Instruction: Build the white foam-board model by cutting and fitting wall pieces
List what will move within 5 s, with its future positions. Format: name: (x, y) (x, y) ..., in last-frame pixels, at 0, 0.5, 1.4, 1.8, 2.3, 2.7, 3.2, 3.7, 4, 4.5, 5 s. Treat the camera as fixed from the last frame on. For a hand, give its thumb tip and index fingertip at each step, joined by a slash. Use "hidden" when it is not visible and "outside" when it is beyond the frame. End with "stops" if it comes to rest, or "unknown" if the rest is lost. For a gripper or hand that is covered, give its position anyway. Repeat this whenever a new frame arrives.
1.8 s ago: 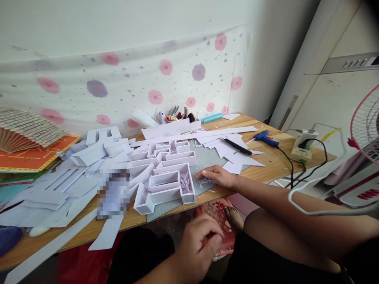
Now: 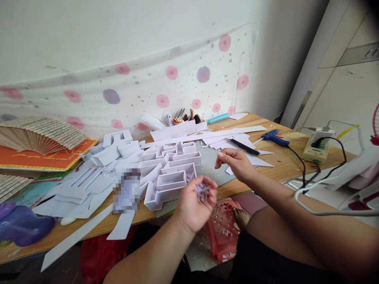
small rectangular white foam-board panel: hidden hidden hidden (186, 167) (175, 182) (174, 188) (176, 188) (175, 189) (175, 188) (174, 189) hidden
bunch of small foam-board scraps: (203, 192) (191, 184) stops
long white foam-board strip: (78, 235) (78, 235) (78, 235) (78, 235) (78, 235) (78, 235) (78, 235) (78, 235) (78, 235) (78, 235) (118, 175)
left hand: (205, 179)/(207, 183) (183, 154)/(192, 152) (178, 180)/(180, 176) (176, 177)/(180, 174) (166, 180)/(168, 182) (167, 185)/(171, 186) (167, 189)/(173, 192) (168, 190)/(172, 191) (169, 188)/(173, 189) (169, 189)/(171, 191) (113, 175)/(114, 177)
right hand: (217, 154)/(218, 164) (228, 145)/(226, 148) (231, 161)/(231, 151) (194, 175)/(185, 155) (178, 176)/(175, 175) (182, 183)/(179, 184) (186, 187)/(182, 191) (183, 188)/(181, 192) (181, 190)/(179, 191) (177, 193)/(177, 192) (184, 177)/(179, 172)

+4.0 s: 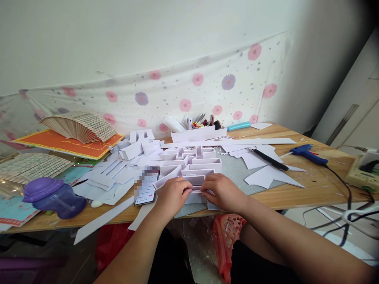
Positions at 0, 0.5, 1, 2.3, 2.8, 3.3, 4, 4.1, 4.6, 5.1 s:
black craft knife: (271, 160) (271, 160) (271, 160) (271, 160) (271, 160) (271, 160) (261, 154) (262, 152) (211, 153) (209, 155)
notched, pointed white foam-board offcut: (268, 176) (268, 176) (268, 176) (258, 178) (268, 182) (225, 165) (195, 154) (193, 154) (188, 156) (187, 157)
long white foam-board strip: (105, 219) (105, 219) (143, 168) hidden (102, 220) stops
left hand: (190, 189)/(194, 191) (189, 190)/(191, 192) (143, 168)/(143, 170) unknown
right hand: (203, 193)/(200, 193) (199, 195)/(198, 194) (209, 180)/(204, 175) (252, 175)/(248, 167) (260, 194)/(249, 190) (232, 190)/(220, 188) (266, 157)/(264, 156) (265, 155)/(263, 154) (216, 158)/(210, 149) (213, 162)/(209, 151)

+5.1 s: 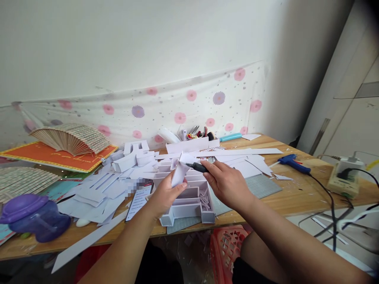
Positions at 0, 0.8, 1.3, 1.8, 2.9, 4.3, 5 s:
black craft knife: (200, 167) (220, 163) (201, 169) (206, 172) (202, 175) (196, 180) (202, 183)
notched, pointed white foam-board offcut: (180, 170) (163, 161) (182, 171) (182, 169) (182, 166) (179, 164) (177, 162)
left hand: (187, 182)/(187, 176) (168, 172)/(170, 170) (186, 178)/(188, 180) (186, 178)/(188, 180) (181, 183)/(184, 191) (176, 185)/(175, 198) unknown
right hand: (205, 174)/(201, 163) (222, 167)/(220, 163) (206, 174)/(202, 166) (210, 177)/(207, 170) (209, 180)/(206, 171) (202, 186)/(197, 176) (208, 185)/(203, 176)

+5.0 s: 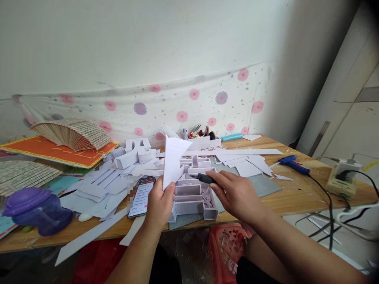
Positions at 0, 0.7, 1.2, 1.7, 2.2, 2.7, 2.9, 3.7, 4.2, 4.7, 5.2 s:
black craft knife: (206, 179) (216, 176) (205, 178) (235, 163) (247, 179) stops
notched, pointed white foam-board offcut: (181, 159) (179, 157) (189, 156) (194, 171) (199, 186) (204, 244) (197, 243) (192, 252) (186, 234) (185, 234) (184, 221)
small pointed white foam-board piece: hidden hidden hidden hidden hidden hidden hidden (207, 246) (214, 179) (204, 167) hidden
right hand: (212, 182)/(207, 173) (218, 179)/(217, 175) (206, 183)/(202, 175) (233, 169)/(233, 166) (222, 164)/(218, 175) (206, 207)/(216, 218) (203, 207)/(211, 219) (194, 235)/(205, 244) (210, 168)/(211, 176) (200, 163)/(196, 161) (193, 173)/(196, 181)

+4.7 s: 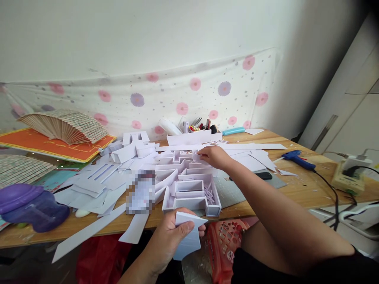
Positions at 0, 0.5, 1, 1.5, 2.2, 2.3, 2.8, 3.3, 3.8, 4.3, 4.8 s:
notched, pointed white foam-board offcut: (188, 234) (188, 221) (193, 232) (190, 233) (191, 234) (190, 233) (189, 236) (191, 233) (189, 229) (193, 213) (193, 220)
left hand: (197, 220)/(197, 221) (190, 200)/(186, 202) (197, 209)/(192, 210) (193, 210)/(188, 209) (195, 211)/(190, 213) (194, 211)/(189, 212) (194, 213)/(189, 215) (196, 213)/(191, 214) (191, 205)/(186, 205) (199, 211)/(199, 202) (197, 216)/(204, 215)
right hand: (202, 158)/(198, 156) (196, 169)/(199, 177) (213, 165)/(210, 167) (214, 165)/(208, 168) (199, 165)/(196, 166) (199, 165)/(197, 166) (204, 166)/(199, 168) (212, 166)/(207, 168) (195, 171)/(195, 175) (190, 188)/(200, 192) (188, 192)/(194, 205)

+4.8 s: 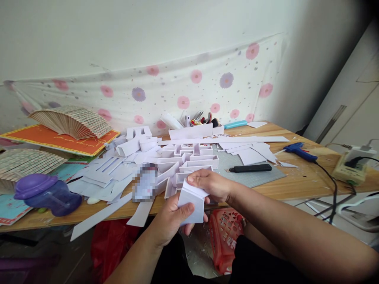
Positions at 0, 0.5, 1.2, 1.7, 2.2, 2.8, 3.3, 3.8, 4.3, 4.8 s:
notched, pointed white foam-board offcut: (192, 205) (186, 202) (185, 202) (188, 196) (187, 206) (176, 198) (164, 197) (164, 198) (169, 197) (183, 185)
narrow white foam-board piece: hidden hidden hidden hidden hidden (200, 163) (206, 156) hidden hidden hidden
left hand: (196, 201)/(203, 201) (191, 195)/(192, 196) (191, 198)/(191, 197) (194, 195)/(193, 200) (192, 201)/(194, 207) (178, 191)/(176, 196) (167, 187)/(165, 190) (168, 189)/(165, 192) (172, 190)/(171, 189) (186, 186)/(186, 190)
right hand: (187, 179)/(193, 192) (203, 149)/(205, 154) (210, 160)/(208, 162) (186, 172)/(194, 181) (178, 185)/(187, 195) (194, 152)/(197, 163) (205, 154)/(203, 151) (203, 160)/(203, 163) (204, 158)/(204, 161) (177, 174)/(187, 182)

